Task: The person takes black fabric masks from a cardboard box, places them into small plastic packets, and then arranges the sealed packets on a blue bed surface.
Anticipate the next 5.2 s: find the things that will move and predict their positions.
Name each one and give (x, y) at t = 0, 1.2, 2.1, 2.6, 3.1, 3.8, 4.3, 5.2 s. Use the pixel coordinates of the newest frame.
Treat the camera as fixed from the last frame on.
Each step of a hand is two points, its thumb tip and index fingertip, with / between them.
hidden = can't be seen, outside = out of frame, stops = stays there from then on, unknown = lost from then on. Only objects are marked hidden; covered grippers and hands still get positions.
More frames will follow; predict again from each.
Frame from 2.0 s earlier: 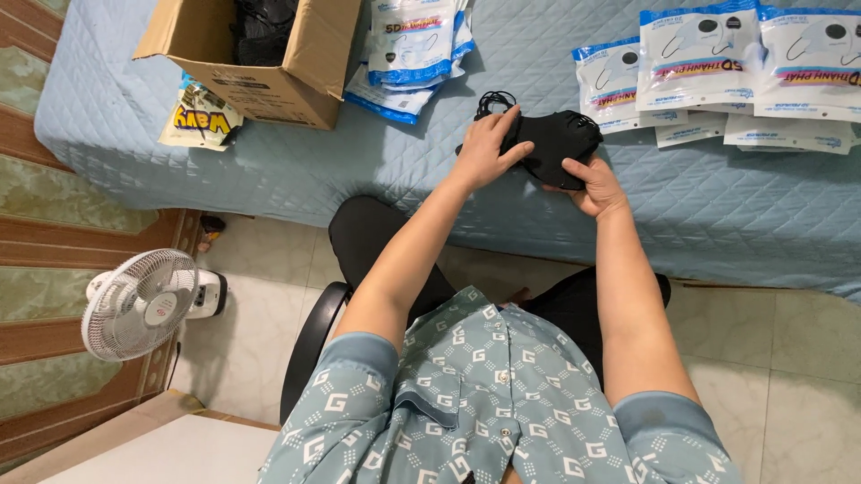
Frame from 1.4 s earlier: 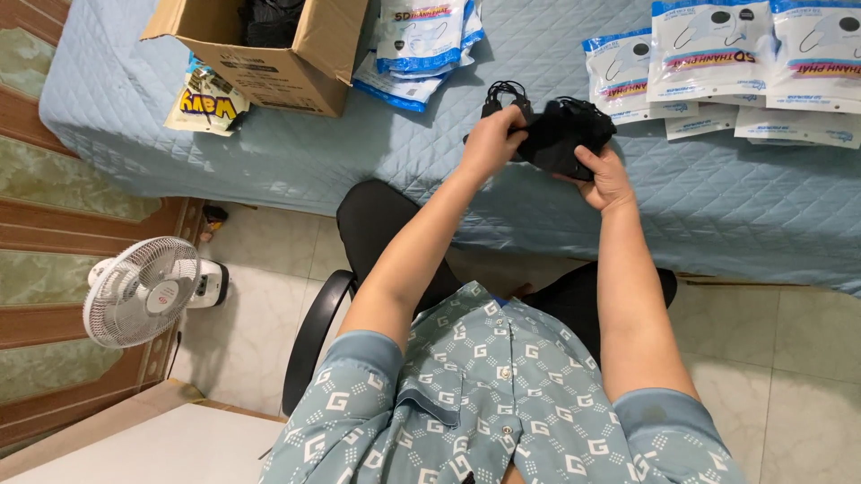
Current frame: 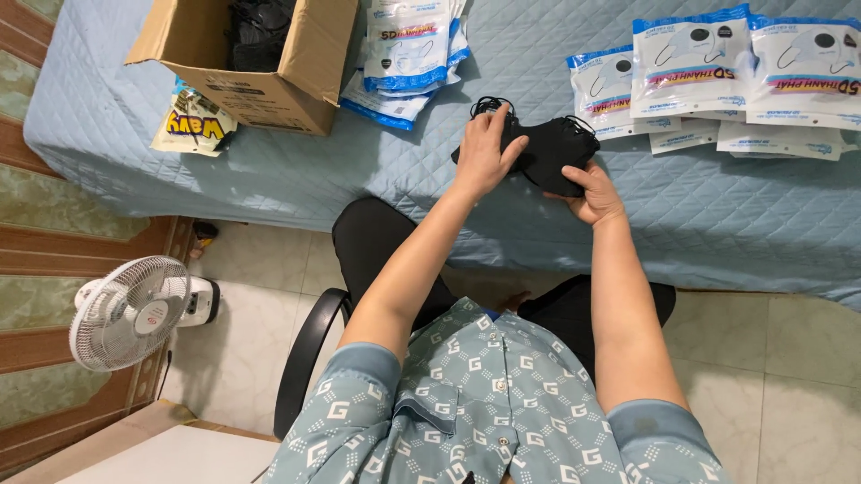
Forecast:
black fabric mask: hidden hidden hidden hidden hidden (557, 137) (487, 102) (490, 137)
left hand: (523, 135)/(506, 107) (460, 149)/(459, 137) (460, 152)/(458, 142) (460, 146)/(452, 134) (511, 132)/(497, 106) (524, 135)/(520, 133) (458, 116)/(455, 113) (461, 151)/(451, 133)
right hand: (567, 171)/(569, 146) (586, 158)/(588, 145) (587, 159)/(584, 144) (578, 165)/(579, 142) (568, 169)/(572, 143) (566, 170)/(572, 146) (568, 169)/(575, 143) (572, 167)/(580, 142)

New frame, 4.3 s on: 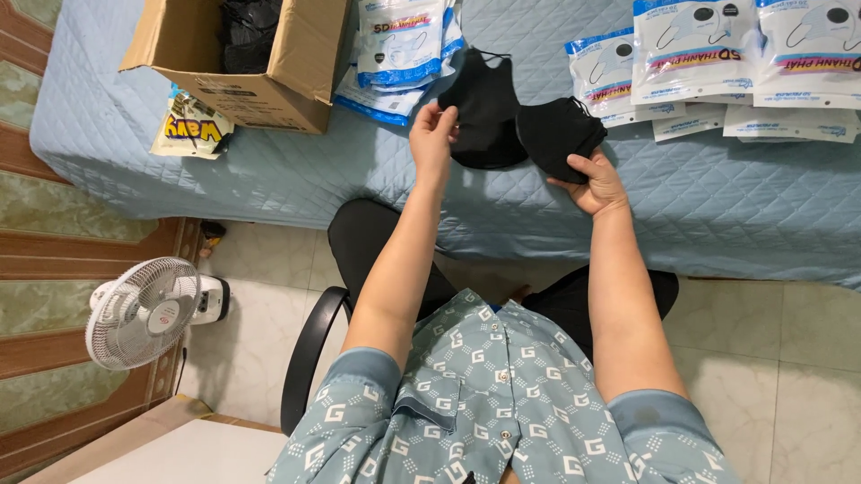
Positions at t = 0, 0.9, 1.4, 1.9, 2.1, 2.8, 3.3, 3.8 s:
black fabric mask: (479, 97) (485, 131) (487, 131) (487, 131) (487, 131) (487, 131) (487, 131) hidden
black fabric mask: hidden hidden hidden hidden hidden hidden (543, 134) (506, 128)
left hand: (454, 110)/(451, 107) (458, 145)/(448, 127) (491, 173)/(464, 113) (489, 169)/(463, 117) (488, 169)/(459, 115) (509, 133)/(488, 96) (515, 141)/(509, 119) (475, 125)/(473, 120)

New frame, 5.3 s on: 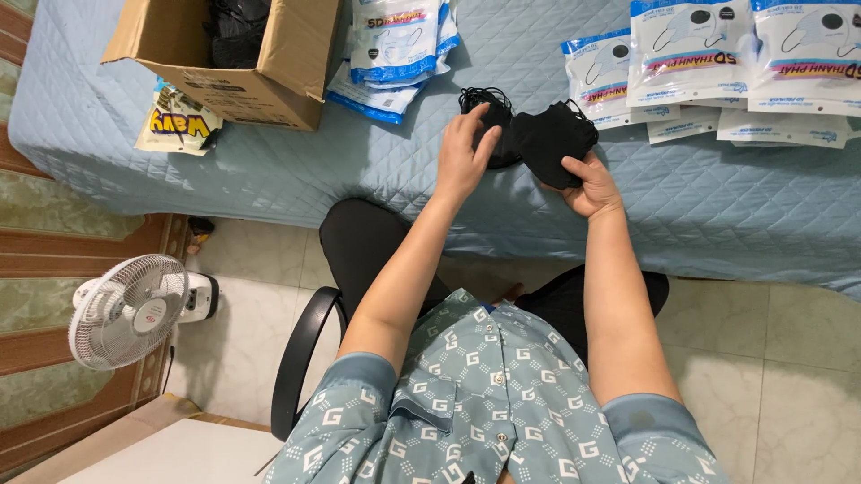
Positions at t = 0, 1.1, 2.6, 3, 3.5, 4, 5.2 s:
black fabric mask: hidden (525, 118) (481, 126) (481, 126) (481, 126) hidden hidden
black fabric mask: hidden hidden hidden hidden (544, 137) (482, 97) (479, 132)
left hand: (497, 131)/(486, 106) (484, 126)/(483, 119) (501, 135)/(489, 109) (522, 149)/(513, 108) (509, 140)/(507, 138) (447, 117)/(444, 113) (476, 128)/(461, 109)

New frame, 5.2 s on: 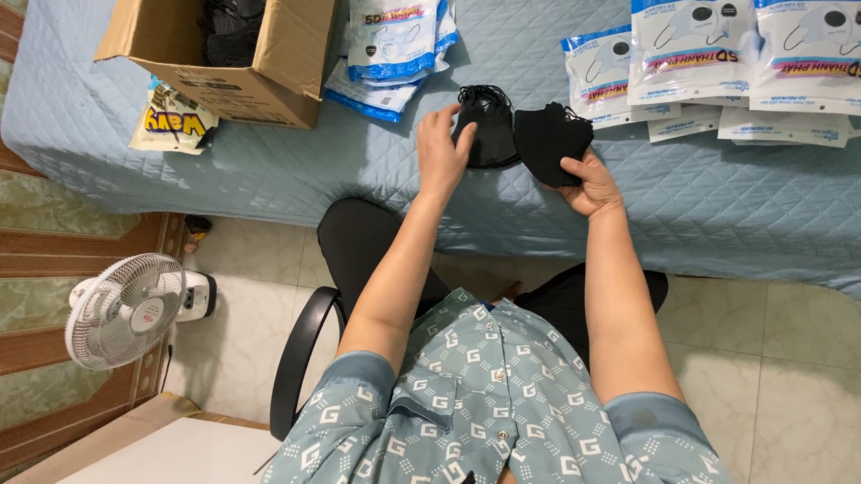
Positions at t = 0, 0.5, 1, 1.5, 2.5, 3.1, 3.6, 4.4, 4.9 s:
black fabric mask: hidden hidden (514, 106) (482, 116) (484, 131) (487, 124) (487, 124) hidden hidden
black fabric mask: hidden hidden hidden hidden hidden hidden (545, 141) (481, 118) (478, 125)
left hand: (474, 126)/(459, 107) (519, 139)/(517, 114) (472, 120)/(471, 113) (450, 132)/(447, 127) (454, 148)/(448, 133) (496, 119)/(484, 104) (506, 142)/(504, 128) (443, 134)/(441, 129) (450, 143)/(437, 127)
right hand: (562, 163)/(567, 137) (559, 166)/(562, 138) (563, 157)/(566, 133) (584, 145)/(574, 130) (568, 156)/(570, 134) (562, 160)/(565, 134) (561, 161)/(563, 138) (581, 142)/(573, 131) (566, 156)/(569, 135)

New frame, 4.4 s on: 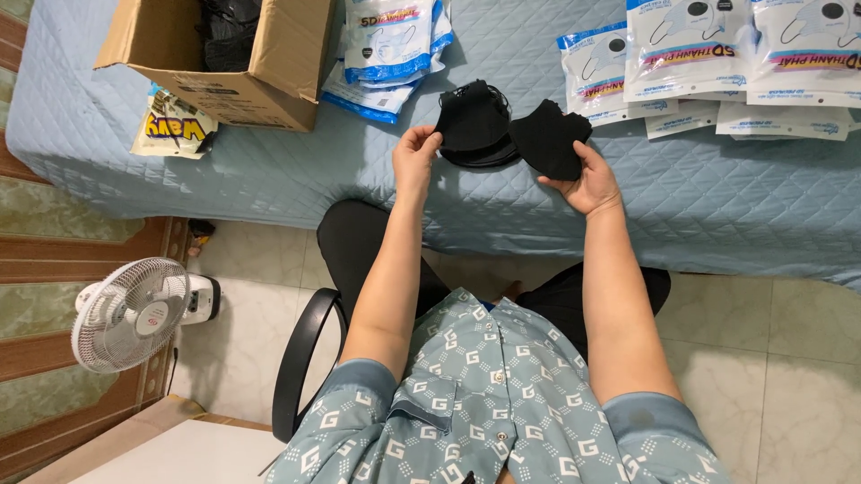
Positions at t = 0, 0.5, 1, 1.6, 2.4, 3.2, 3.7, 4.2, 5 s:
black fabric mask: hidden hidden hidden (536, 139) (464, 102) (477, 135) (477, 134) (468, 126) hidden
left hand: (439, 135)/(436, 130) (446, 145)/(432, 129) (512, 141)/(506, 114) (504, 144)/(501, 135) (431, 123)/(424, 121) (448, 147)/(436, 132) (453, 135)/(450, 127) (503, 144)/(499, 127) (447, 127)/(445, 123)
right hand: (577, 141)/(569, 130) (563, 155)/(565, 133) (557, 158)/(558, 138) (559, 156)/(560, 139) (567, 150)/(566, 135) (564, 154)/(566, 135) (560, 156)/(562, 136) (555, 161)/(557, 138) (578, 138)/(563, 131)

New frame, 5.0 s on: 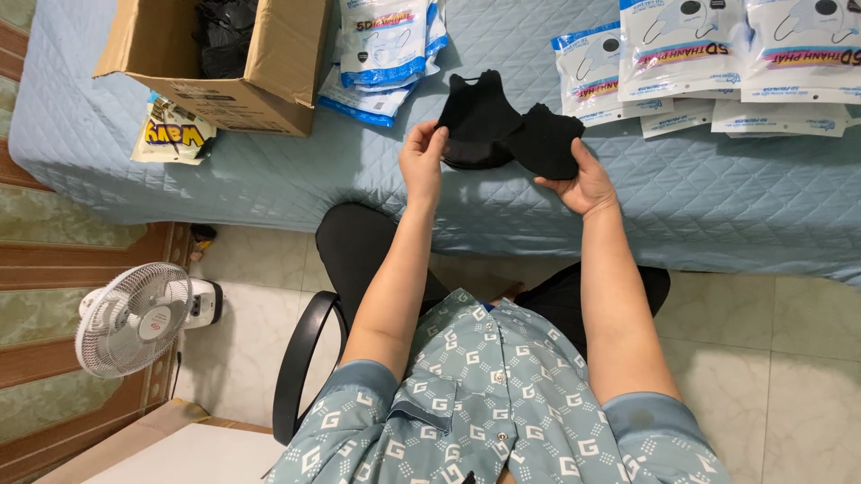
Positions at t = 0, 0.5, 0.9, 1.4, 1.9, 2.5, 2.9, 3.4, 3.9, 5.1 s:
black fabric mask: (478, 112) (458, 115) (473, 134) (465, 131) (465, 131) (465, 131) (465, 131) (465, 131) (465, 131) hidden
black fabric mask: hidden hidden hidden hidden hidden hidden (534, 141) (526, 143) (438, 99) (472, 133)
left hand: (444, 129)/(443, 125) (429, 132)/(426, 129) (446, 147)/(441, 137) (447, 147)/(439, 128) (492, 142)/(486, 122) (503, 146)/(495, 119) (494, 148)/(494, 142) (490, 148)/(488, 139) (414, 124)/(408, 120) (442, 139)/(433, 126)
right hand: (576, 139)/(561, 132) (574, 140)/(564, 129) (568, 146)/(564, 133) (564, 148)/(561, 136) (559, 153)/(557, 139) (554, 159)/(556, 138) (554, 158)/(556, 140) (556, 155)/(556, 140) (563, 149)/(559, 137) (563, 148)/(557, 137)

